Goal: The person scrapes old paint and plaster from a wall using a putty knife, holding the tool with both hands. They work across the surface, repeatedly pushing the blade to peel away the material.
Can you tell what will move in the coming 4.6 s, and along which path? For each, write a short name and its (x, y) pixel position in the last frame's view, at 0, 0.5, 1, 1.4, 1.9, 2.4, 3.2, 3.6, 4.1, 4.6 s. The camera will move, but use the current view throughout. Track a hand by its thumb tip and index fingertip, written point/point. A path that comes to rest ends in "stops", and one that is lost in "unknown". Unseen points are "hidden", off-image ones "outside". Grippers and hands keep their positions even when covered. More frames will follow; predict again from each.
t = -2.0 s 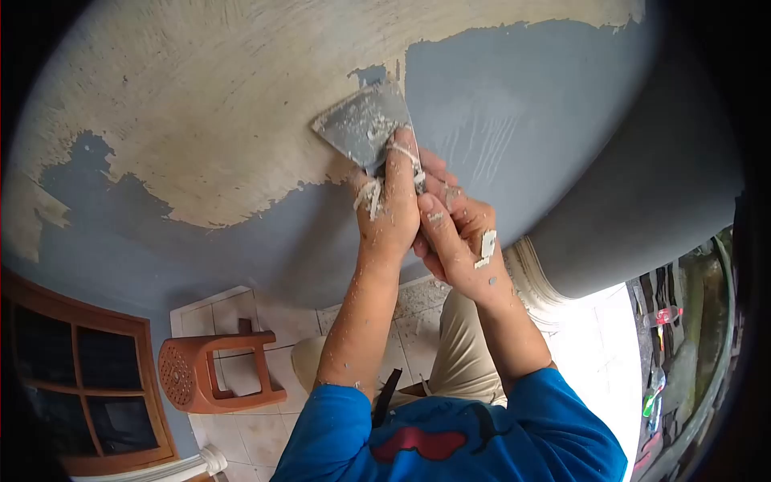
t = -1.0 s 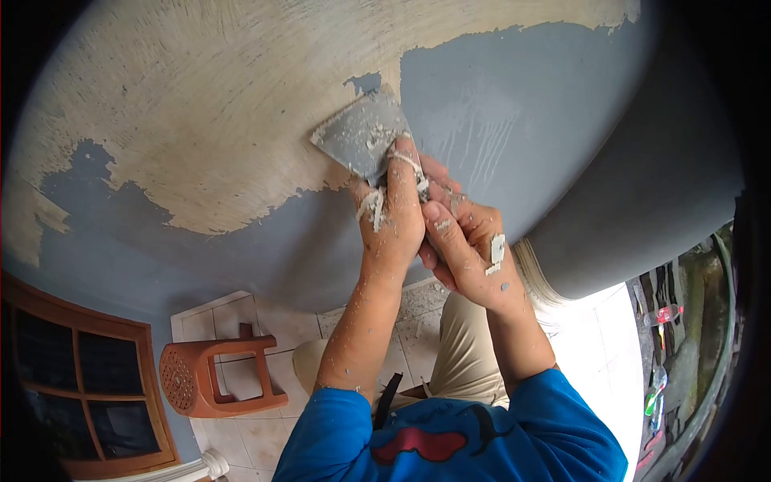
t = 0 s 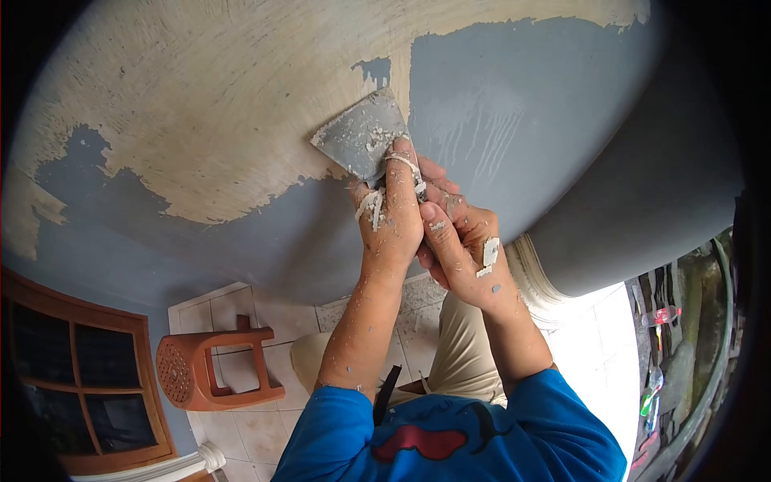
metal putty knife: (371, 142) (364, 118) (369, 143) (370, 140) (373, 169) (360, 133) (369, 162) (368, 152) (360, 149) (349, 120)
left hand: (402, 140)/(428, 173) (400, 116)/(432, 152) (401, 140)/(427, 175) (402, 142)/(430, 175) (400, 169)/(424, 202) (393, 132)/(419, 168) (398, 160)/(421, 191) (398, 148)/(422, 182) (384, 148)/(416, 182) (374, 118)/(413, 156)
right hand: (426, 210)/(417, 240) (428, 189)/(420, 226) (419, 213)/(415, 245) (422, 210)/(414, 243) (416, 234)/(409, 259) (413, 203)/(405, 237) (414, 228)/(406, 254) (415, 220)/(410, 252) (408, 215)/(403, 242) (401, 199)/(403, 227)

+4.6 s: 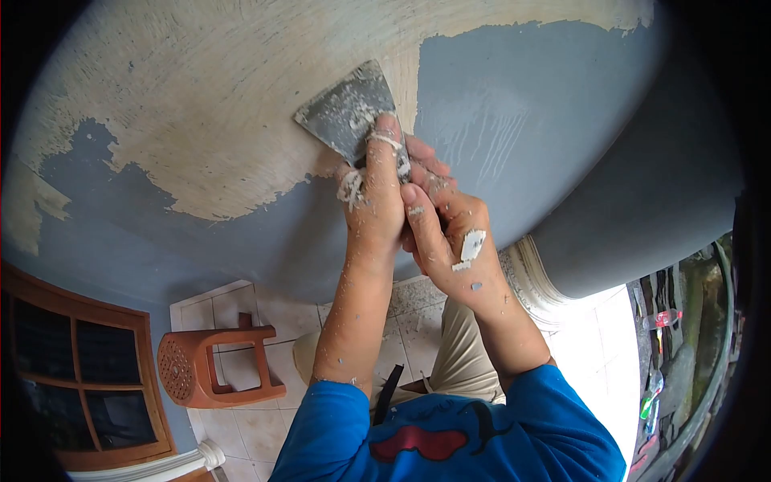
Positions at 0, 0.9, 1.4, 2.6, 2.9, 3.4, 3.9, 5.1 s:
metal putty knife: (357, 119) (407, 189) (407, 184) (414, 166) (410, 183) (426, 90) (430, 90) (402, 192)
left hand: (382, 118)/(420, 156) (430, 191)/(446, 214) (428, 187)/(444, 209) (443, 165)/(458, 194) (432, 185)/(449, 212) (458, 88)/(483, 130) (462, 93)/(485, 131) (421, 190)/(439, 217)
right hand: (408, 198)/(409, 227) (445, 241)/(433, 260) (444, 232)/(435, 256) (451, 226)/(440, 242) (444, 238)/(438, 257) (477, 157)/(466, 195) (482, 155)/(473, 196) (436, 243)/(429, 264)

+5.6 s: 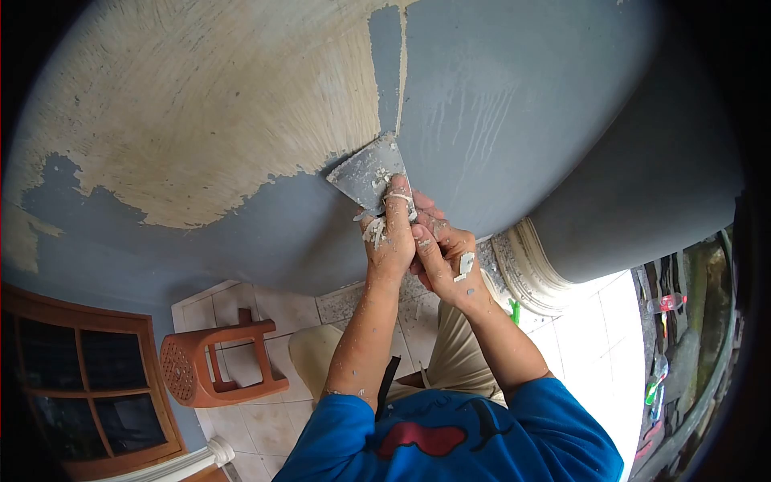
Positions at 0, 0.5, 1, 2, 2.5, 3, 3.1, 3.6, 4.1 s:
metal putty knife: (376, 178) (375, 139) (386, 152) (376, 132) (371, 104) (376, 149) (379, 178) (381, 172) (381, 183)
left hand: (395, 176)/(421, 205) (406, 133)/(430, 170) (415, 149)/(439, 179) (409, 130)/(436, 169) (408, 103)/(442, 144) (408, 148)/(431, 181) (402, 176)/(423, 204) (404, 172)/(425, 203) (398, 186)/(422, 212)
right hand: (415, 231)/(411, 256) (424, 195)/(418, 230) (435, 214)/(427, 241) (429, 195)/(421, 234) (435, 173)/(428, 217) (424, 211)/(419, 243) (417, 235)/(411, 256) (418, 228)/(412, 256) (414, 241)/(409, 261)

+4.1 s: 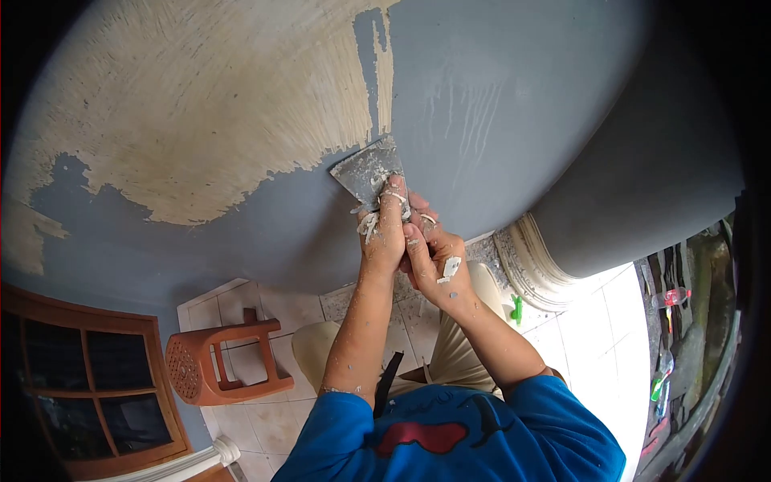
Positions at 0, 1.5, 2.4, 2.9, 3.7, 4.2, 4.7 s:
metal putty knife: (375, 177) (362, 124) (351, 129) (359, 128) (370, 123) (400, 159) (444, 160)
left hand: (391, 179)/(416, 204) (390, 119)/(420, 158) (381, 120)/(414, 156) (387, 122)/(421, 155) (401, 110)/(434, 144) (421, 162)/(440, 186) (442, 155)/(471, 175)
right hand: (407, 232)/(404, 252) (405, 189)/(397, 218) (405, 193)/(405, 220) (412, 187)/(407, 220) (424, 179)/(418, 212) (432, 215)/(427, 225) (452, 203)/(442, 210)

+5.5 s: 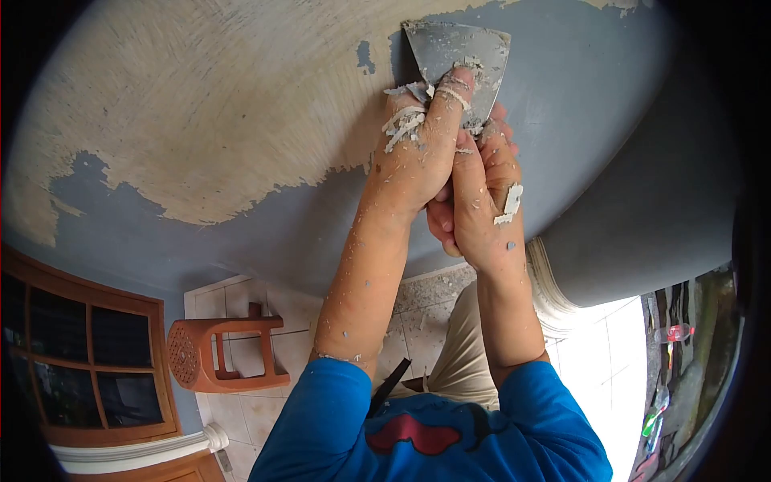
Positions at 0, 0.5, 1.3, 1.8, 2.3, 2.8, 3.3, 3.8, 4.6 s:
metal putty knife: (459, 77) (436, 192) (449, 132) (450, 129) (454, 109) (457, 66) (451, 83) (439, 180) (440, 145)
left hand: (461, 69)/(490, 118) (438, 190)/(457, 216) (451, 130)/(468, 166) (457, 123)/(475, 157) (459, 102)/(478, 141) (461, 63)/(492, 109) (454, 79)/(476, 119) (443, 174)/(463, 204) (444, 138)/(459, 168)
right hand: (457, 137)/(447, 166) (434, 234)/(428, 248) (445, 185)/(438, 204) (451, 181)/(441, 204) (451, 166)/(444, 192) (464, 133)/(450, 166) (459, 145)/(449, 172) (445, 221)/(437, 241) (441, 194)/(434, 216)

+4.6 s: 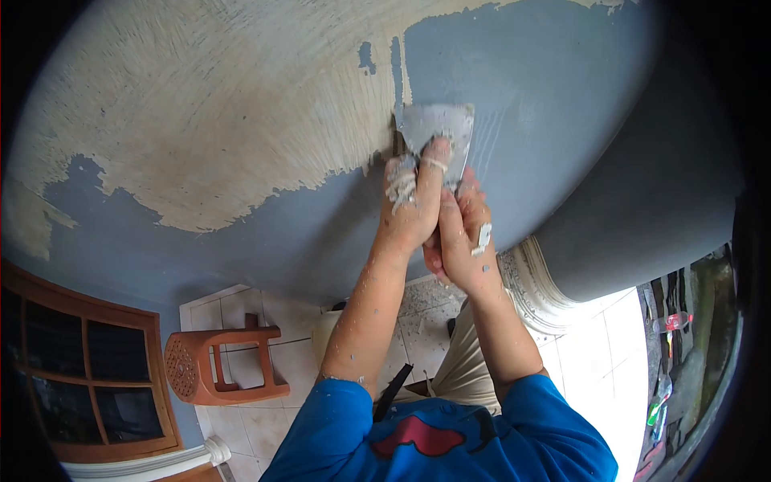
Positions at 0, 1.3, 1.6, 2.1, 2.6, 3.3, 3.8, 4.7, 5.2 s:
metal putty knife: (438, 145) (392, 197) (384, 169) (387, 160) (378, 100) (406, 137) (440, 111) (452, 77) (437, 181)
left hand: (442, 138)/(457, 167) (390, 191)/(415, 210) (383, 162)/(417, 188) (386, 158)/(416, 188) (386, 95)/(419, 127) (409, 132)/(435, 160) (447, 101)/(466, 136) (457, 66)/(484, 107) (438, 174)/(462, 193)
right hand: (441, 193)/(435, 214) (407, 237)/(406, 266) (403, 209)/(395, 229) (403, 206)/(397, 232) (406, 153)/(398, 193) (423, 185)/(418, 226) (453, 160)/(444, 201) (470, 128)/(458, 166) (454, 247)/(445, 227)

